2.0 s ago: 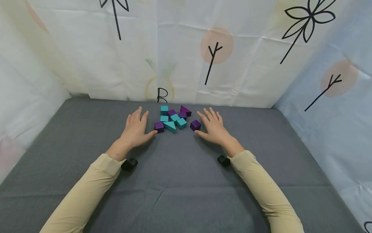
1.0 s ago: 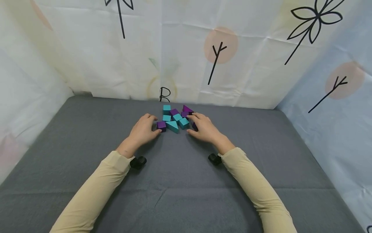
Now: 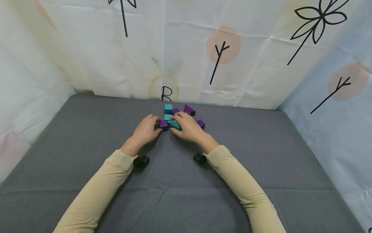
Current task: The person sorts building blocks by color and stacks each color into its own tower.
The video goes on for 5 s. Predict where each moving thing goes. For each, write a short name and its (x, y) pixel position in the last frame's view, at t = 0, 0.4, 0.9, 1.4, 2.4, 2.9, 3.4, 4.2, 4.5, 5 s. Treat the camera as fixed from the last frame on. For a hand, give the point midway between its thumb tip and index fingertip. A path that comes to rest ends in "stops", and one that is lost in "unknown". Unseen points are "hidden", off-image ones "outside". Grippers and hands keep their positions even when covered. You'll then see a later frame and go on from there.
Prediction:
purple cube: (163, 125) (163, 126) (163, 126) (164, 124) (160, 128) (156, 135) (148, 142) (143, 147) stops
left hand: (160, 125) (160, 126) (161, 126) (161, 126) (159, 128) (154, 135) (146, 144) (141, 148) stops
right hand: (169, 124) (166, 126) (164, 126) (164, 125) (162, 130) (157, 137) (148, 144) (144, 149) stops

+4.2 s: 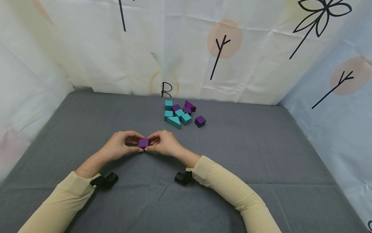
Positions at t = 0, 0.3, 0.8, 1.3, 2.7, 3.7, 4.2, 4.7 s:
right hand: (144, 146) (144, 146) (146, 144) (159, 135) (194, 119) (199, 118) stops

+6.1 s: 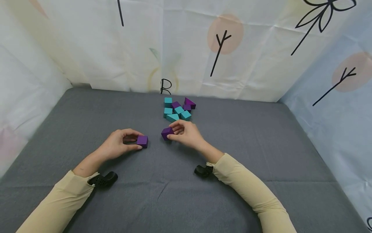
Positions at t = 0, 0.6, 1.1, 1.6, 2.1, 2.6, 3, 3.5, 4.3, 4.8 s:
purple cube: (167, 133) (157, 138) (152, 141) stops
right hand: (168, 132) (157, 137) (153, 142) (152, 142) (152, 142) (150, 139) (161, 129) (177, 119) (187, 107) (184, 106)

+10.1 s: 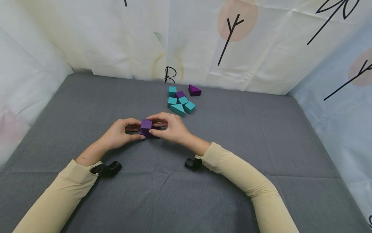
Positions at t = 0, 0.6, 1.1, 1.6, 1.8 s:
right hand: (147, 126) (145, 126) (147, 125) (161, 113) (163, 109)

